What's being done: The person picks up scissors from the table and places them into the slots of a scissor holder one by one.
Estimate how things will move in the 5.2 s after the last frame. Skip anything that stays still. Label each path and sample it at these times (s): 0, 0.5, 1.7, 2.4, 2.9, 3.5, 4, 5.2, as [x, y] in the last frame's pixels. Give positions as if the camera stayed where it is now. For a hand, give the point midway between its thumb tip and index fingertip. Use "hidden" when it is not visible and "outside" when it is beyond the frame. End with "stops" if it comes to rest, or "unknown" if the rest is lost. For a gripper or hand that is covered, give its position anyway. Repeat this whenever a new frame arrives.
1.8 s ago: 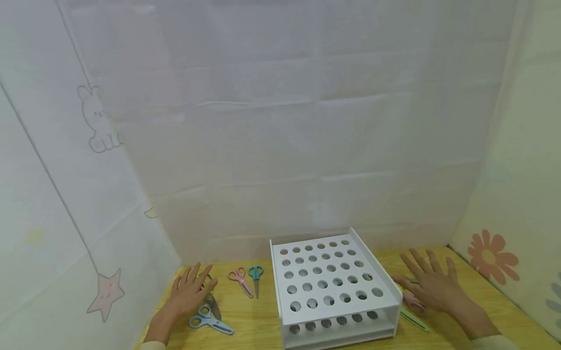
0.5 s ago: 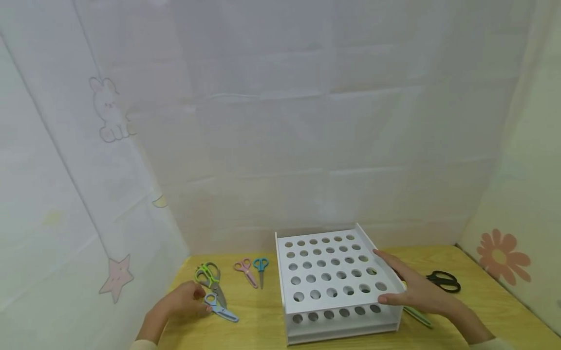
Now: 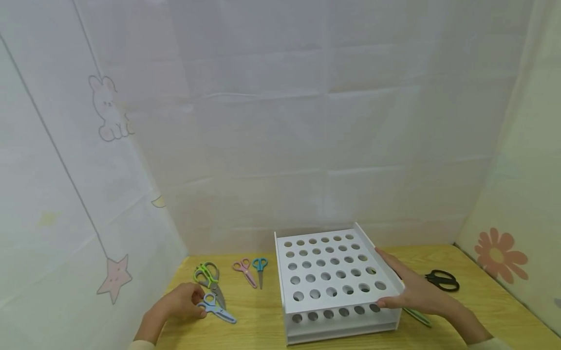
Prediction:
light blue scissors: [215, 308] [213, 309] [212, 314] [216, 310] [224, 290] [237, 272] [245, 262] [277, 269]
white scissor holder with holes: [337, 278] [336, 279] [337, 279] [331, 277] [323, 276] stops
left hand: [209, 309] [210, 308] [213, 297] [222, 290] [229, 271] [239, 251] [247, 241] [283, 253]
right hand: [385, 274] [384, 274] [384, 275] [378, 274] [372, 275] stops

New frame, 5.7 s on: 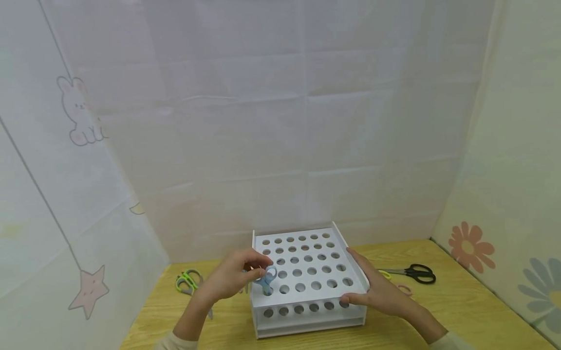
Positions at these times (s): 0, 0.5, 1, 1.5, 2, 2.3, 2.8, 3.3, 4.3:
left hand: [274, 272] [280, 281] [281, 280] [280, 273] [268, 255] [250, 242] [223, 235] [214, 238] [195, 281]

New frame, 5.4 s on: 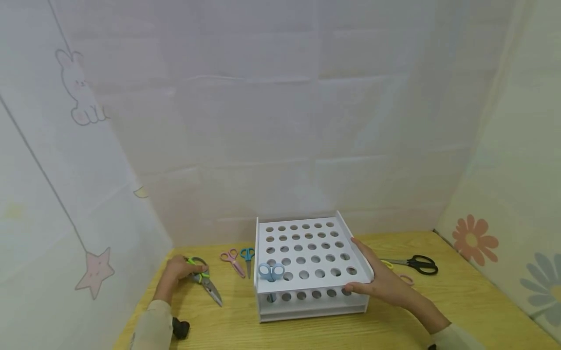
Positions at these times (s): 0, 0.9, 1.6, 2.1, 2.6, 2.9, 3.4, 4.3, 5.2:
large green and gray scissors: [203, 278] [208, 271] [212, 257] [218, 250] [219, 242] [219, 235] [217, 224] [242, 231] [263, 244]
left hand: [200, 268] [211, 243] [217, 227] [220, 223] [216, 216] [211, 209] [205, 202] [232, 210] [266, 229]

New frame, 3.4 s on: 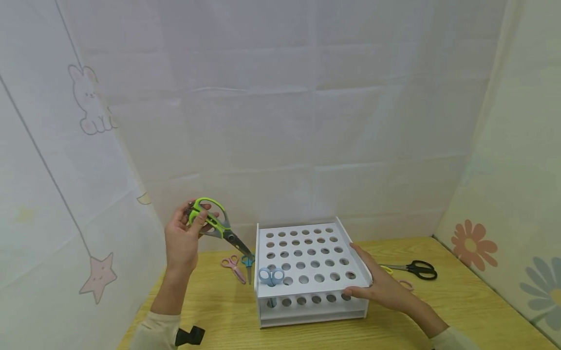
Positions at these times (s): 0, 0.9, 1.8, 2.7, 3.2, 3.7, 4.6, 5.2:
large green and gray scissors: [218, 227] [242, 235] [263, 248] [270, 255] stops
pink scissors: [234, 268] [234, 268] [234, 268] [234, 268] [234, 268] [234, 268] [234, 268] [240, 257]
left hand: [207, 207] [233, 215] [266, 233] [278, 243] [270, 237] [251, 230] [236, 254] [237, 266]

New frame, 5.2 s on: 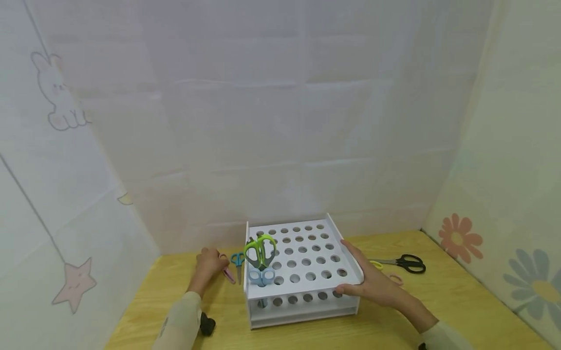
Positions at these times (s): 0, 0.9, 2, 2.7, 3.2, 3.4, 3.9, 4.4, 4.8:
pink scissors: [225, 269] [229, 266] [228, 257] [225, 246] [222, 236] [222, 234] [230, 238] [260, 255] [283, 264]
left hand: [227, 266] [230, 253] [234, 242] [231, 229] [231, 219] [232, 216] [239, 218] [268, 231] [292, 244]

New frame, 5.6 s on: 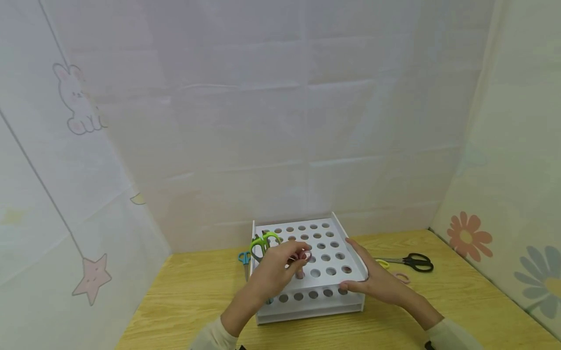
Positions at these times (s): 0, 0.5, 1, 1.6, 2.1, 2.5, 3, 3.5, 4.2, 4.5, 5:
left hand: [315, 258] [317, 265] [318, 267] [312, 256] [272, 217] [241, 205] [240, 217] [248, 243] [251, 259] [249, 261] [244, 266]

